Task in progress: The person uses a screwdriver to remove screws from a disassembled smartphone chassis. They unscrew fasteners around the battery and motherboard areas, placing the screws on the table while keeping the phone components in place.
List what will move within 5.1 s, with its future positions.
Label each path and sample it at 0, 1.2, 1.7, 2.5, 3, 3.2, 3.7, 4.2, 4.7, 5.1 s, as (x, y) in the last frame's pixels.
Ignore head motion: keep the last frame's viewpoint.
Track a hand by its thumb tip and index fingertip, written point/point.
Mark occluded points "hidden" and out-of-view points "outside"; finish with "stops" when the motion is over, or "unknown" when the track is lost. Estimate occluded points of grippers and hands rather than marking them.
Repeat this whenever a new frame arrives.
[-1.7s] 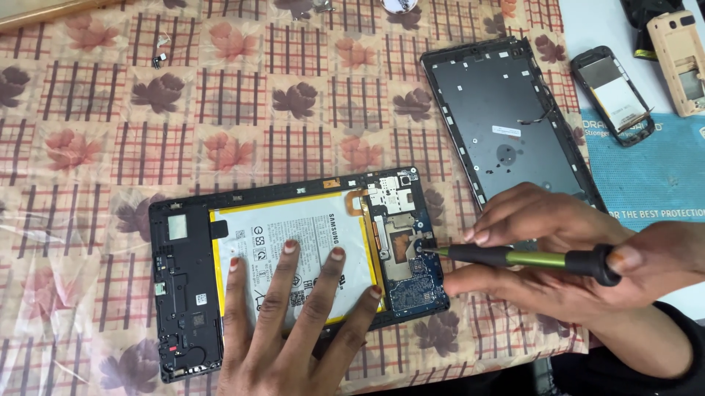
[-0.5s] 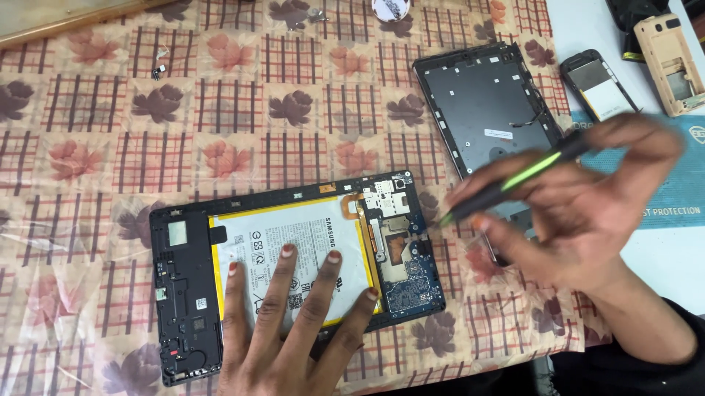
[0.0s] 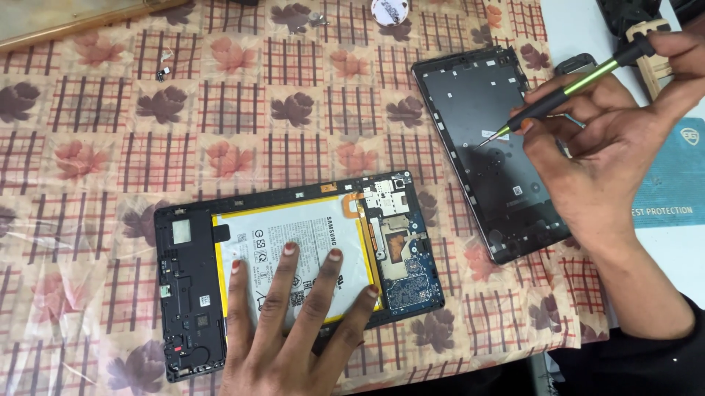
green and black screwdriver: (571, 90) (505, 201) (469, 222) (468, 223) (472, 219) (471, 224) (473, 224) (473, 228) (477, 228) (480, 232)
left hand: (360, 335)/(368, 297) (359, 337)/(368, 299) (358, 334)/(367, 297) (362, 337)/(366, 296) (394, 378)/(378, 283) (393, 377)/(380, 283) (396, 368)/(376, 278) (394, 363)/(379, 286) (387, 357)/(380, 286) (388, 359)/(378, 284)
right hand: (539, 113)/outside (481, 221)/(586, 129) (453, 253)/(526, 173) (452, 253)/(521, 175) (456, 249)/(527, 172) (454, 251)/(527, 175) (454, 256)/(528, 176) (458, 257)/(529, 183) (464, 252)/(541, 176) (459, 259)/(518, 181)

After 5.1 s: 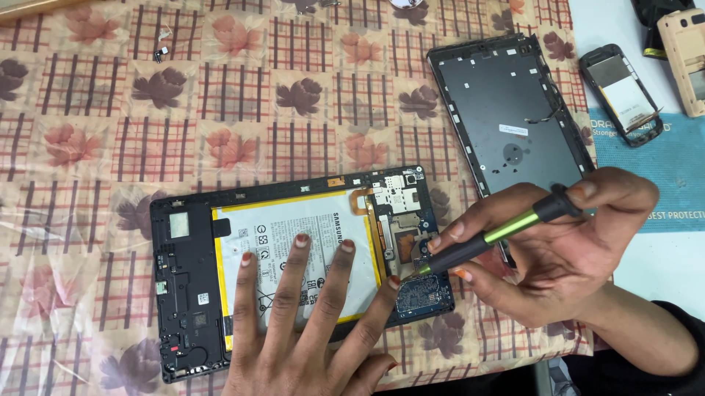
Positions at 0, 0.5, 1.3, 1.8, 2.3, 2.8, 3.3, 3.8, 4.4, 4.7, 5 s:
green and black screwdriver: (495, 234) (495, 235) (487, 259) (470, 251) (476, 258) (469, 284) (482, 297) (469, 271) (467, 314) (469, 285) (466, 282)
left hand: (394, 360)/(386, 284) (399, 361)/(369, 276) stops
right hand: (471, 260)/(539, 182) (470, 267)/(509, 192) (457, 296)/(467, 249) (442, 288)/(484, 215) (456, 295)/(459, 248) (483, 307)/(490, 269) (509, 321)/(458, 282) (457, 306)/(510, 237) (529, 315)/(437, 306) (506, 313)/(455, 280) (479, 287)/(465, 268)

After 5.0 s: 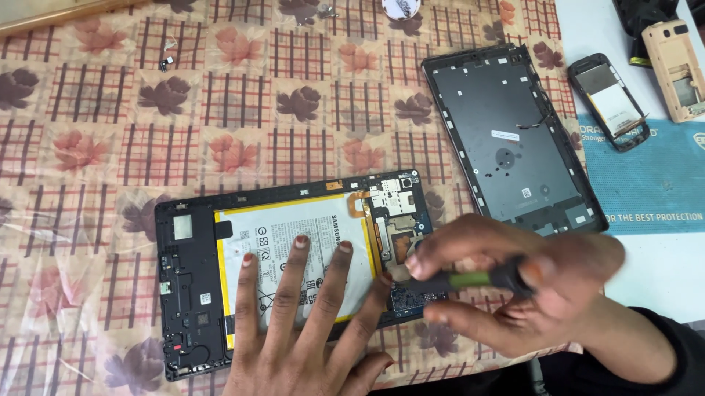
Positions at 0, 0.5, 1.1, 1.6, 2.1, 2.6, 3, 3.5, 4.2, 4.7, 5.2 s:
green and black screwdriver: (463, 280) (601, 77) (567, 111) (580, 114) (506, 211) (496, 230) (498, 229) (493, 225) (496, 225) (483, 226) (473, 217)
left hand: (392, 357)/(379, 279) (391, 356)/(390, 291) (391, 355)/(388, 290) (393, 358)/(388, 289) (392, 356)/(384, 285) (391, 354)/(385, 285) (392, 354)/(385, 285) (392, 354)/(385, 286) (393, 354)/(386, 285) (415, 369)/(402, 294) (415, 374)/(404, 300)
right hand: (476, 284)/(462, 266) (564, 110)/(588, 100) (541, 132)/(642, 79) (552, 139)/(693, 62) (495, 237)/(567, 142) (487, 254)/(543, 166) (488, 254)/(544, 166) (484, 251)/(539, 165) (484, 250)/(547, 164) (474, 257)/(540, 173) (465, 246)/(523, 156)

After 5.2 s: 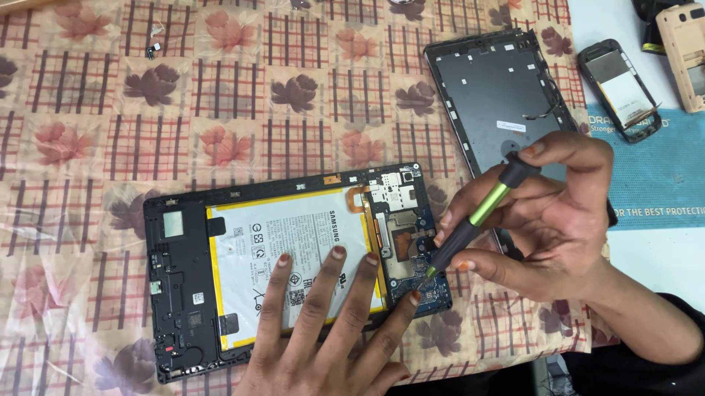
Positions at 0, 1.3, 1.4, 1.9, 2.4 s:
green and black screwdriver: (478, 217) (481, 216) (481, 216) (493, 230) (496, 229)
right hand: (469, 246)/(533, 154) (469, 246)/(529, 156) (470, 246)/(531, 155) (481, 260)/(540, 168) (482, 260)/(544, 170)

